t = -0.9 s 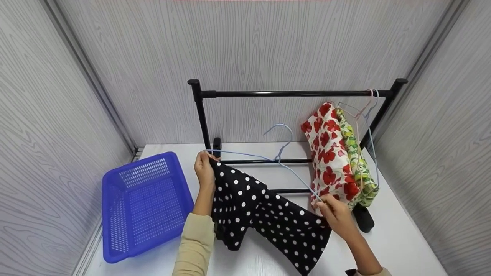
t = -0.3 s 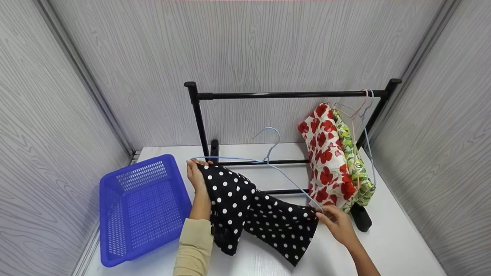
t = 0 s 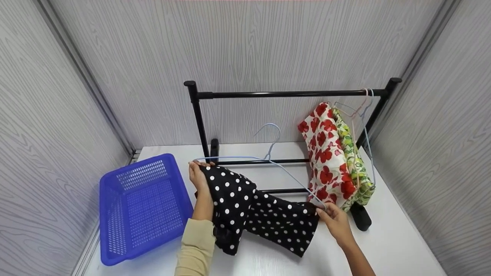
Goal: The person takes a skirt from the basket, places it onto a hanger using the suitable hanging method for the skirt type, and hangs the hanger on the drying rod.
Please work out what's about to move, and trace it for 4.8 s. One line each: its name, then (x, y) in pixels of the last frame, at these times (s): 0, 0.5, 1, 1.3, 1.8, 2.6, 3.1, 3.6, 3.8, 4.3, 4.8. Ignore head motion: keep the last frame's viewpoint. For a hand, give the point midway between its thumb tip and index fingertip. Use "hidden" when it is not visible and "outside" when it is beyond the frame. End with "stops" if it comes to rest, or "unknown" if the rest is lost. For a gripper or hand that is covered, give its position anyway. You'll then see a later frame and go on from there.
black polka-dot skirt: (253, 207) (250, 209) (256, 210) (259, 214) (267, 216) (279, 205) (292, 171) (302, 156) (306, 154) (311, 158) hidden
light blue wire hanger: (268, 159) (261, 160) (268, 160) (274, 162) (278, 164) (289, 154) (314, 122) (327, 112) (328, 110) (334, 117) hidden
left hand: (191, 159) (187, 161) (193, 157) (199, 156) (204, 164) (210, 164) (218, 189) (210, 211) (208, 214) (208, 215) unknown
right hand: (313, 205) (311, 206) (316, 207) (318, 207) (326, 200) (333, 195) (338, 176) (337, 159) (336, 156) (339, 161) unknown

